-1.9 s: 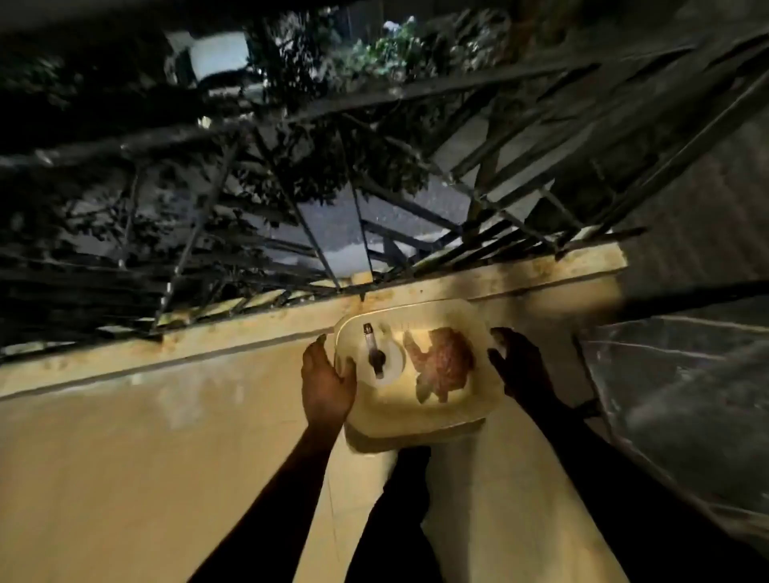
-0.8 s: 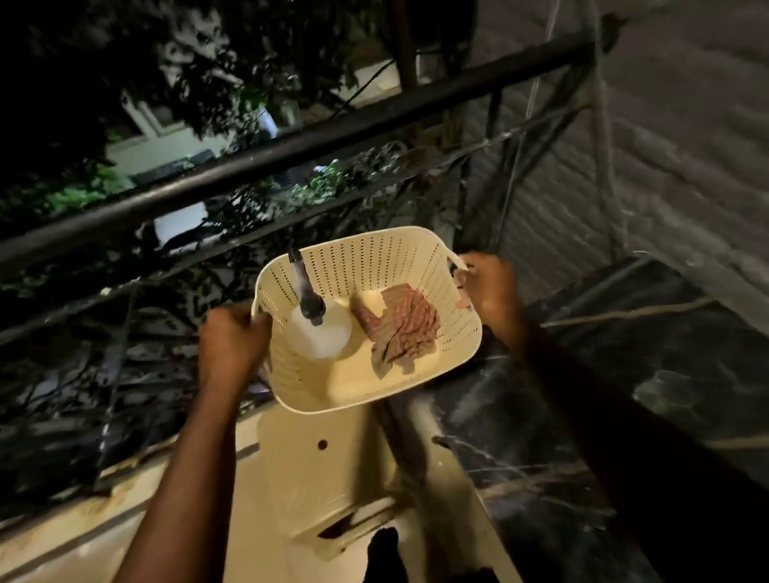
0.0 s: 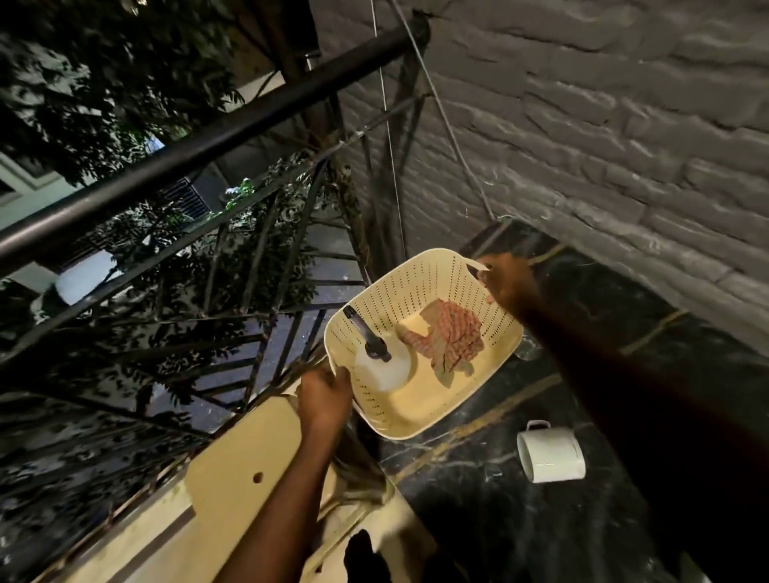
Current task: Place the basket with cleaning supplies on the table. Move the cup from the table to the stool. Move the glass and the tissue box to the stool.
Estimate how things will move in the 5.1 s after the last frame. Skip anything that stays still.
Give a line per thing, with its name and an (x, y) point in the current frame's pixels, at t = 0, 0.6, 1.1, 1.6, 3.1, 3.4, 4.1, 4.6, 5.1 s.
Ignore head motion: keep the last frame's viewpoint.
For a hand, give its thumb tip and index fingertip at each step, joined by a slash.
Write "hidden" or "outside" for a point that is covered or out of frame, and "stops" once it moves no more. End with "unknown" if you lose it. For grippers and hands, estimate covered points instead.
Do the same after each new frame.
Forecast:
white cup: (550, 453) (550, 453) (577, 469) (579, 459) (231, 512) (244, 518) (248, 511) (254, 497) hidden
white cup: hidden (744, 582) outside (751, 581) (251, 483) (264, 486) (282, 488) (282, 488) hidden
left hand: (341, 366)/(349, 377) (483, 365)/(489, 339) (600, 502)/(606, 425) (601, 491)/(591, 419) (242, 519)/(219, 490) (252, 518)/(228, 499) (229, 460)/(207, 439) (362, 296)/(341, 257) (607, 385)/(602, 339)
right hand: (483, 267)/(482, 274) (550, 361)/(546, 350) (718, 556)/(752, 536) (683, 550)/(715, 524) (264, 502)/(267, 468) (279, 505)/(280, 477) (218, 479)/(227, 445) (414, 314)/(435, 280) (735, 464)/(762, 447)

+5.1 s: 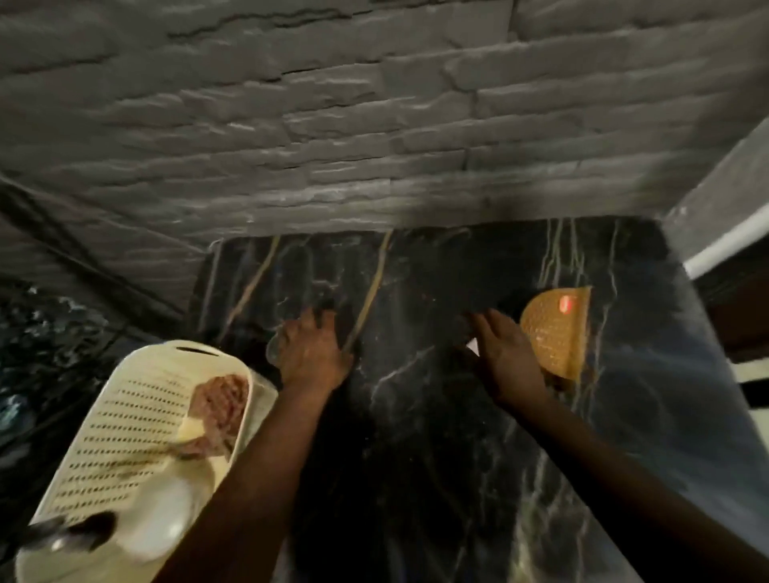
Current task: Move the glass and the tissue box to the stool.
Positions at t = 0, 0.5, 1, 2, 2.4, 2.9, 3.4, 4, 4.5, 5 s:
small clear glass: (279, 349) (324, 343) (453, 339) (444, 344) (444, 344) (444, 344) (444, 344) (456, 339) (435, 337) (86, 489)
orange woven tissue holder: (558, 331) (558, 331) (558, 331) (585, 325) (620, 368) (595, 344) (586, 339) (536, 329) (487, 339) (182, 442)
white tissue: (473, 346) (492, 335) (493, 341) (532, 325) (642, 346) hidden hidden hidden (501, 337) (185, 447)
left hand: (358, 349)/(332, 312) (329, 338)/(323, 325) (457, 356)/(461, 318) (531, 315)/(530, 307) (633, 346)/(635, 346) (614, 373)/(595, 381) (612, 384)/(592, 388) (479, 356)/(458, 309) (452, 358)/(432, 312) (130, 514)/(70, 446)
right hand: (456, 344)/(466, 313) (468, 360)/(471, 321) (494, 369)/(496, 331) (576, 354)/(589, 317) (626, 370)/(619, 349) (608, 378)/(617, 344) (606, 370)/(611, 343) (537, 346)/(568, 302) (495, 347)/(506, 300) (157, 480)/(155, 376)

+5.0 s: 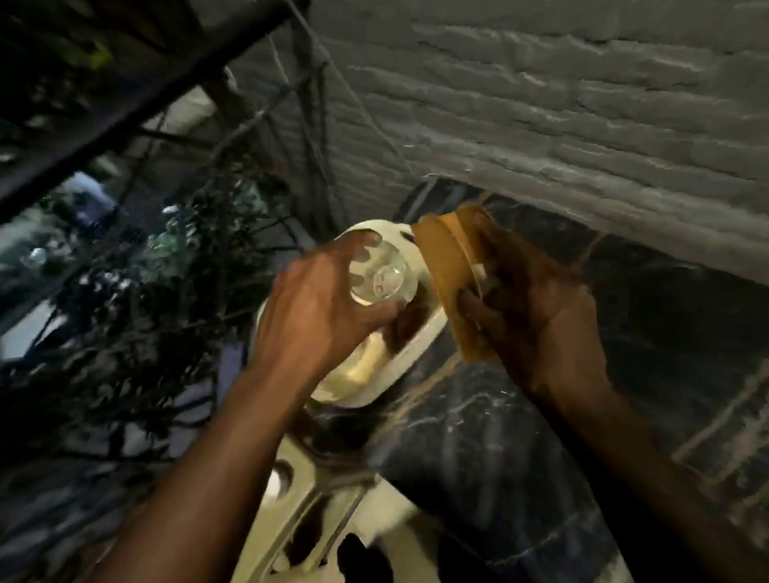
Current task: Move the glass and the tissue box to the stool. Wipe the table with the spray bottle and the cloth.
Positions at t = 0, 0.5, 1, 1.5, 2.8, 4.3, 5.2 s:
white spray bottle with black nozzle: (327, 332) (327, 332) (327, 332) (327, 332) (327, 332) (359, 266) (759, 456)
red checked cloth: (406, 322) (406, 322) (406, 322) (406, 322) (406, 322) (433, 199) outside
small clear glass: (381, 275) (14, 498) (162, 493) (178, 495) (113, 539) hidden hidden
orange woven tissue holder: (457, 279) (72, 456) (178, 455) (205, 461) (148, 490) hidden hidden
white tissue: (481, 276) (82, 451) (171, 457) (197, 469) hidden hidden hidden
left hand: (409, 305)/(383, 242) (35, 511)/outside (163, 509)/(145, 488) (174, 489)/(169, 485) (318, 345)/(259, 289) (399, 210)/(405, 190) outside
right hand: (461, 286)/(482, 218) (46, 472)/(62, 402) (166, 466)/(158, 433) (197, 478)/(190, 445) (323, 304)/(344, 269) (434, 189)/(442, 164) outside

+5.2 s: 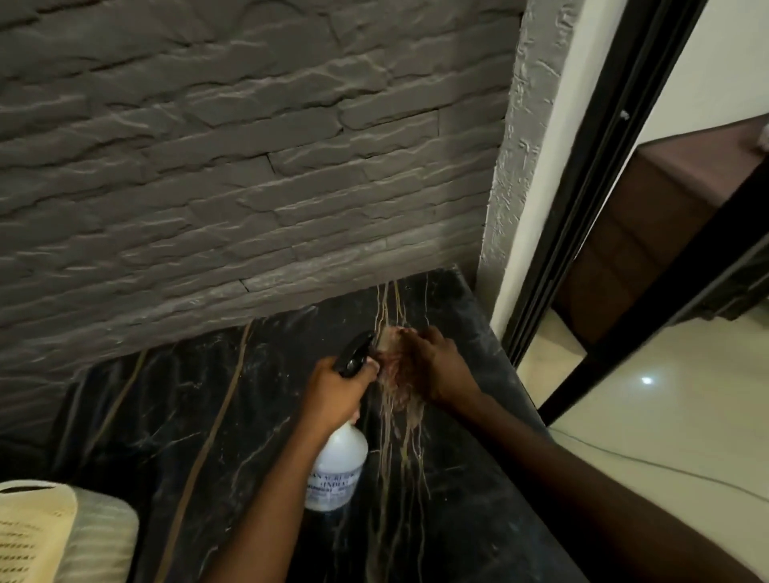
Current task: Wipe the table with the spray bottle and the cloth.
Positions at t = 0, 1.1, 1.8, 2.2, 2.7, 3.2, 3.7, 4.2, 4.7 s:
white spray bottle with black nozzle: (338, 445) (358, 328) (357, 320) (376, 327) (372, 345) (381, 367) (389, 402) (387, 435) (403, 476)
red checked cloth: (399, 364) (425, 292) (420, 326) (426, 345) (457, 351) (456, 353) (468, 375) (469, 400) (474, 457)
left hand: (373, 365)/(368, 382) (401, 278)/(393, 293) (406, 275)/(398, 286) (421, 285)/(414, 291) (428, 304)/(417, 310) (438, 323)/(427, 328) (454, 353)/(440, 360) (456, 381)/(443, 389) (481, 419)/(467, 427)
right hand: (398, 371)/(397, 332) (435, 289)/(441, 263) (426, 329)/(417, 310) (435, 352)/(427, 330) (462, 357)/(459, 333) (463, 357)/(466, 338) (473, 386)/(479, 363) (465, 421)/(471, 392) (474, 485)/(479, 448)

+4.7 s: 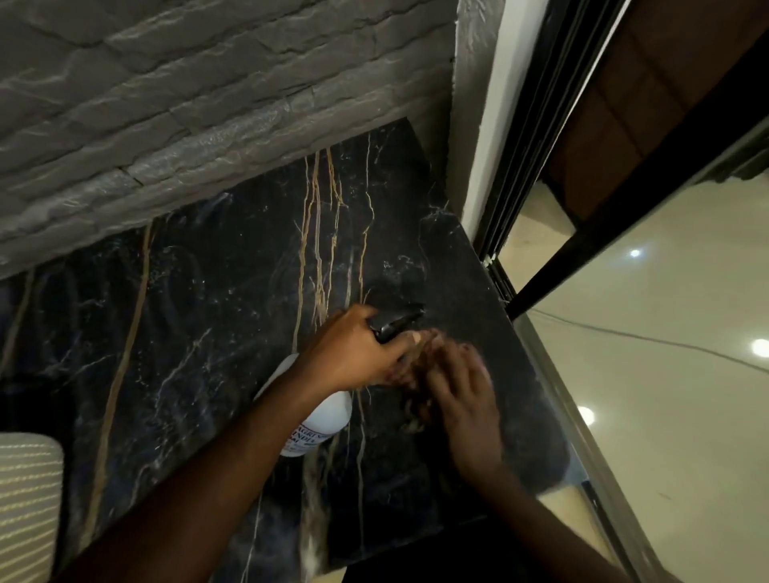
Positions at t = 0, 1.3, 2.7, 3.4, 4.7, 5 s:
white spray bottle with black nozzle: (318, 406) (198, 568) (124, 473) (154, 376) (175, 275) (168, 265)
red checked cloth: (421, 367) (384, 424) (344, 366) (339, 272) (295, 208) (261, 212)
left hand: (420, 332)/(402, 342) (293, 447)/(283, 459) (208, 364)/(206, 375) (236, 287)/(219, 297) (231, 198)/(225, 211) (227, 186)/(220, 201)
right hand: (417, 398)/(425, 359) (388, 436)/(394, 402) (346, 375)/(352, 345) (340, 286)/(349, 256) (296, 218)/(300, 186) (255, 219)/(252, 196)

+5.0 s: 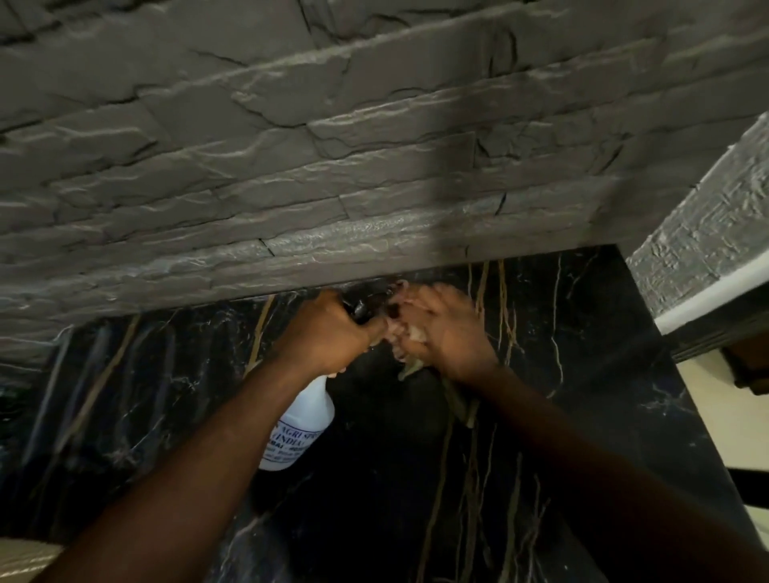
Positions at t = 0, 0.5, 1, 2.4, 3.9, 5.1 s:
white spray bottle with black nozzle: (299, 406) (228, 430) (190, 428) (149, 458) outside outside
red checked cloth: (406, 327) (387, 300) (323, 306) (244, 388) (275, 474) outside
left hand: (394, 313)/(377, 324) (312, 326)/(297, 338) (252, 313)/(235, 329) (214, 347)/(209, 366) outside outside
right hand: (399, 336)/(398, 302) (385, 295)/(396, 265) (324, 292)/(332, 269) (248, 396)/(241, 374) (286, 492)/(266, 450) outside

